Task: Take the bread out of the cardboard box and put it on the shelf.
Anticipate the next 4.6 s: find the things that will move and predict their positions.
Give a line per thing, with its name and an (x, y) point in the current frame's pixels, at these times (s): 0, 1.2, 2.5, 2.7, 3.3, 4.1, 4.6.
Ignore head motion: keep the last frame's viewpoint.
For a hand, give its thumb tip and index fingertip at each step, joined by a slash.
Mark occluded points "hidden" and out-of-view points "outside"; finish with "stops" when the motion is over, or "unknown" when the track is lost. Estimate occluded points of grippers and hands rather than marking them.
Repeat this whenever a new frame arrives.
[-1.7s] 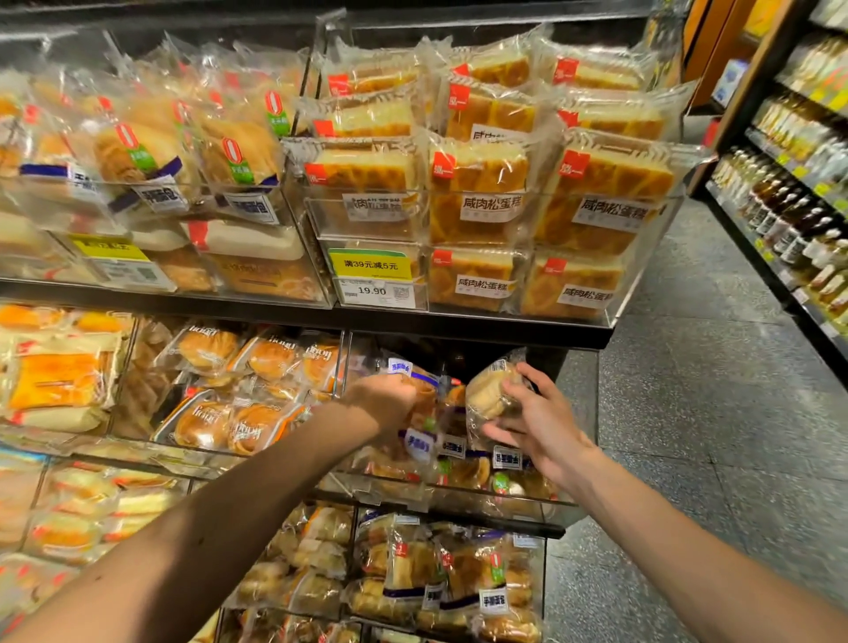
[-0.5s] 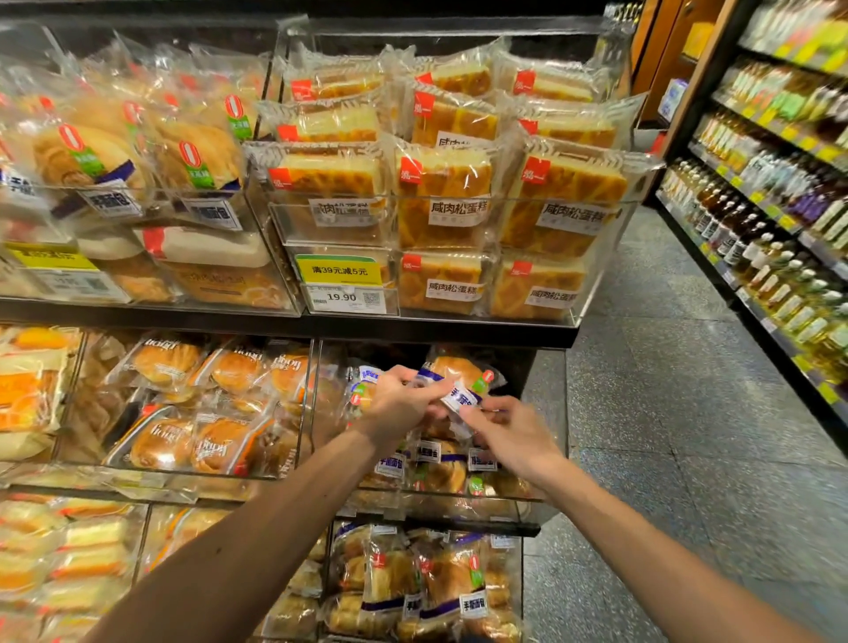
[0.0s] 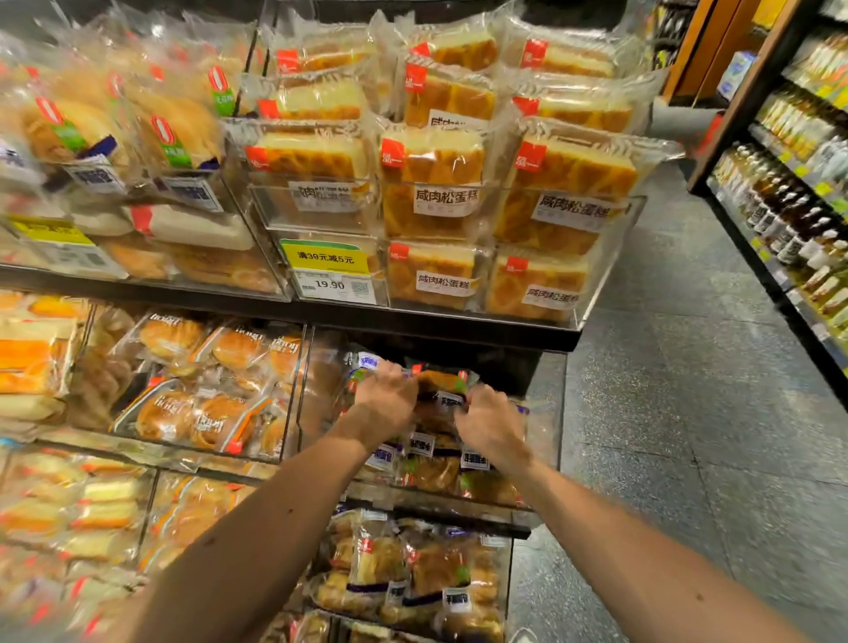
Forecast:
left hand: (422, 410)/(407, 380) outside outside outside outside outside outside
right hand: (460, 402)/(468, 399) outside outside outside outside outside outside

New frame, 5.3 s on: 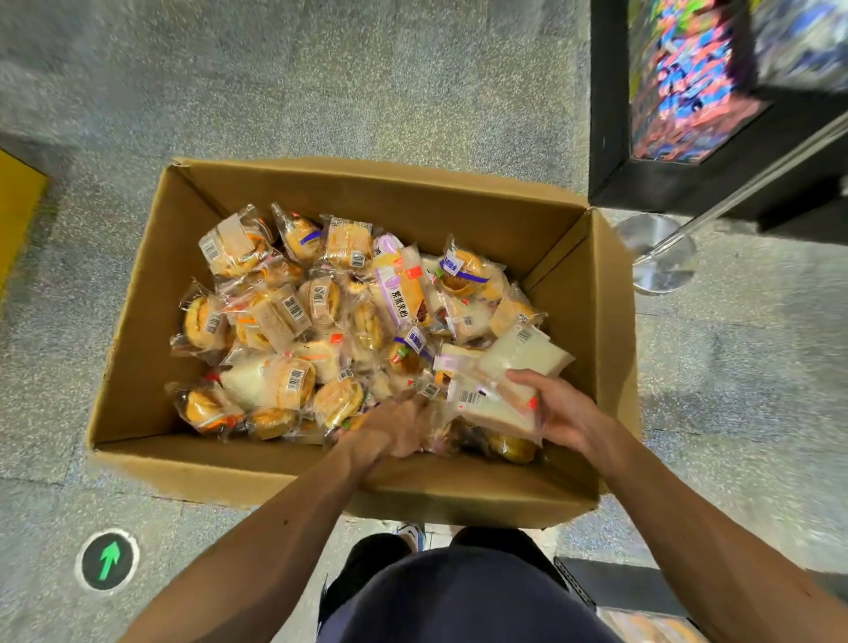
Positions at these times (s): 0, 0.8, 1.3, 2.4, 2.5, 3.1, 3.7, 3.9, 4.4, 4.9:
purple-label sandwich bread pack: (523, 355) (550, 407) outside hidden hidden hidden hidden hidden hidden hidden
purple-label sandwich bread pack: (493, 402) (500, 443) outside hidden hidden hidden hidden hidden hidden hidden
round bread in blue-striped wrapper: (431, 422) (426, 401) outside hidden hidden hidden hidden hidden hidden hidden
left hand: (427, 432)/(432, 397) (423, 435)/(419, 385) outside/(590, 524) unknown
right hand: (503, 381)/(502, 370) (515, 426)/(526, 401) outside unknown

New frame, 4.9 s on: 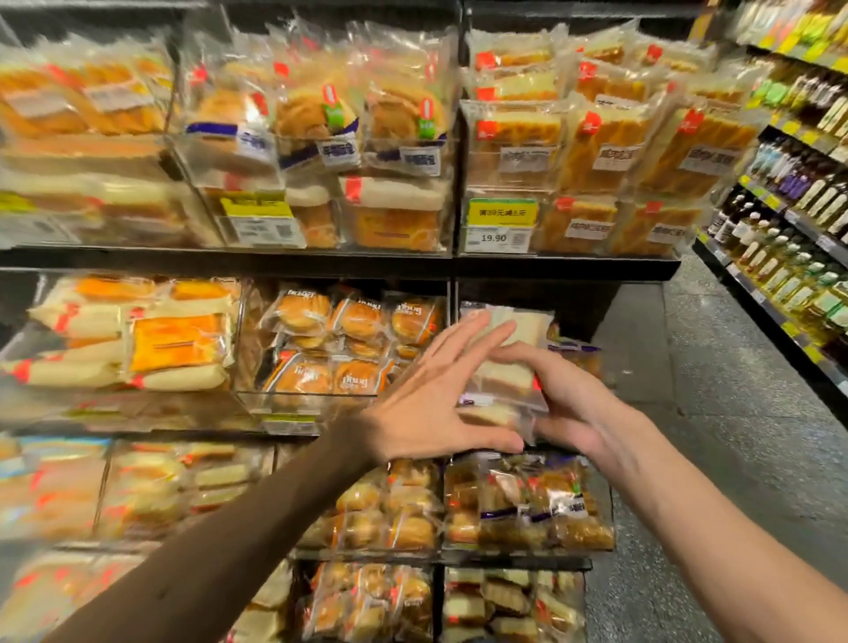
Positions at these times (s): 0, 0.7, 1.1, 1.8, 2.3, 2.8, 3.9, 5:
purple-label sandwich bread pack: (510, 351) outside outside outside outside outside outside outside
purple-label sandwich bread pack: (497, 414) (82, 462) (52, 445) outside outside outside outside outside
round bread in blue-striped wrapper: (521, 345) (458, 366) hidden hidden hidden hidden hidden hidden
left hand: (524, 441)/(517, 318) (77, 444)/(91, 419) outside outside outside outside outside outside
right hand: (483, 356)/(466, 348) (144, 443)/(171, 420) (88, 422)/(85, 423) outside outside outside outside outside

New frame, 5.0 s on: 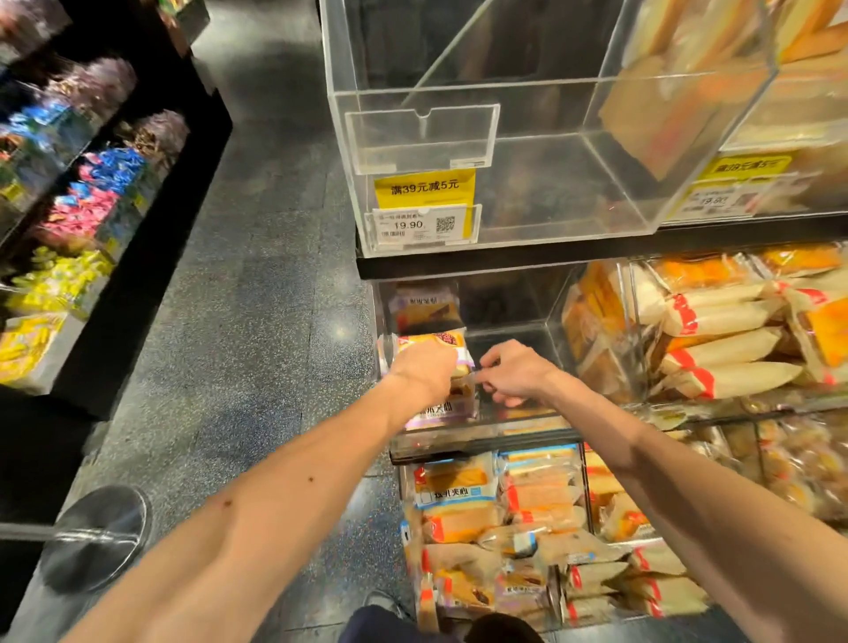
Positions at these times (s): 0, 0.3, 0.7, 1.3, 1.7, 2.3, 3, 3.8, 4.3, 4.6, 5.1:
left hand: (439, 373)/(441, 363) (464, 371)/(456, 370) outside unknown
right hand: (474, 377)/(480, 383) (478, 366)/(478, 358) outside outside outside outside outside outside unknown

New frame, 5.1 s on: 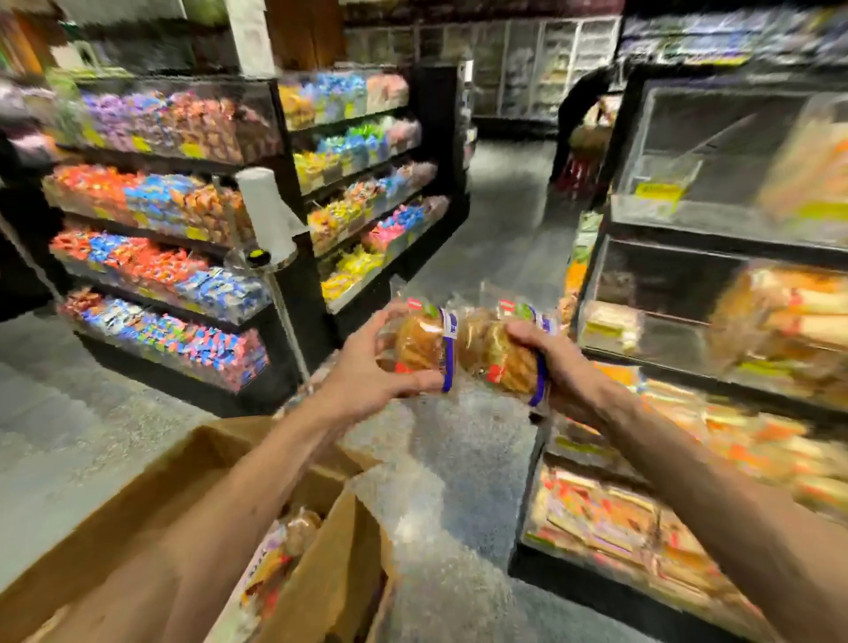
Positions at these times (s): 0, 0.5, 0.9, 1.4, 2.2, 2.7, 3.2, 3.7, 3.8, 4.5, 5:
round bread in blue-striped wrapper: (421, 345) outside outside outside outside outside outside outside outside outside outside
round bread in blue-striped wrapper: (517, 355) outside outside outside outside outside outside outside outside outside outside
brown bun in orange-edged wrapper: (477, 342) outside outside outside outside outside outside outside outside outside outside
left hand: (444, 390)/(423, 318) outside/(814, 354) outside outside outside outside outside outside outside outside outside
right hand: (493, 333)/(480, 336) outside outside outside outside outside outside outside outside outside outside

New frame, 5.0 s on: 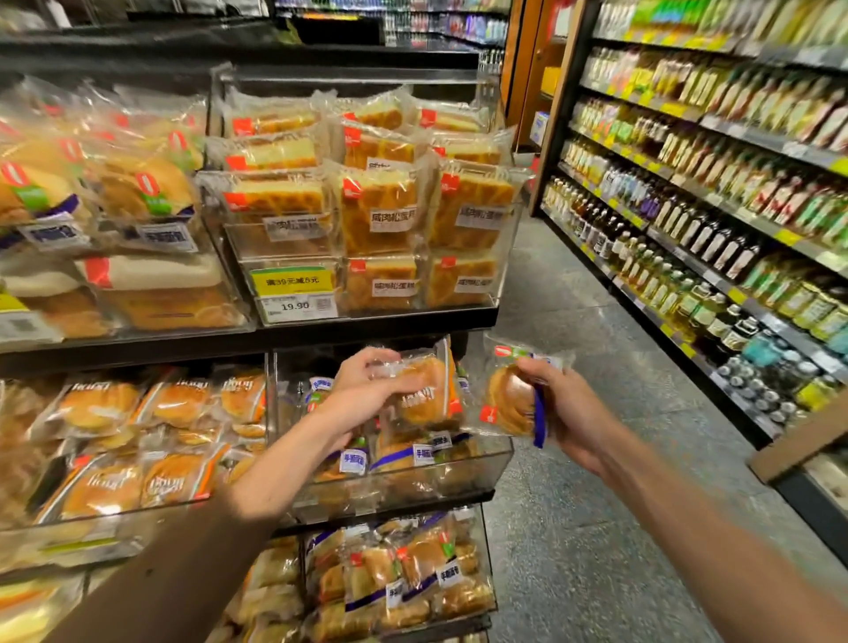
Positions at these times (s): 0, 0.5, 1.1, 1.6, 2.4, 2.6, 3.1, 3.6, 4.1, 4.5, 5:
round bread in blue-striped wrapper: (517, 394) (442, 391) (444, 427) (439, 423) (447, 434) (447, 434) (447, 434) (447, 434) hidden hidden hidden
brown bun in orange-edged wrapper: (423, 388) (351, 401) (316, 429) (292, 431) (86, 540) (45, 530) (14, 487) (14, 489) outside hidden hidden
left hand: (426, 385)/(404, 360) (362, 398)/(334, 350) (326, 421)/(301, 368) (299, 421)/(277, 374) (100, 585)/(71, 532) (67, 578)/(33, 515) (46, 501)/(52, 451) (37, 499)/(48, 471) outside unknown
right hand: (509, 365)/(512, 379) (435, 399)/(438, 369) (464, 425)/(428, 409) (447, 420)/(428, 391) (141, 538)/(187, 495) (97, 544)/(157, 495) (68, 478)/(105, 478) (73, 488)/(111, 473) outside unknown

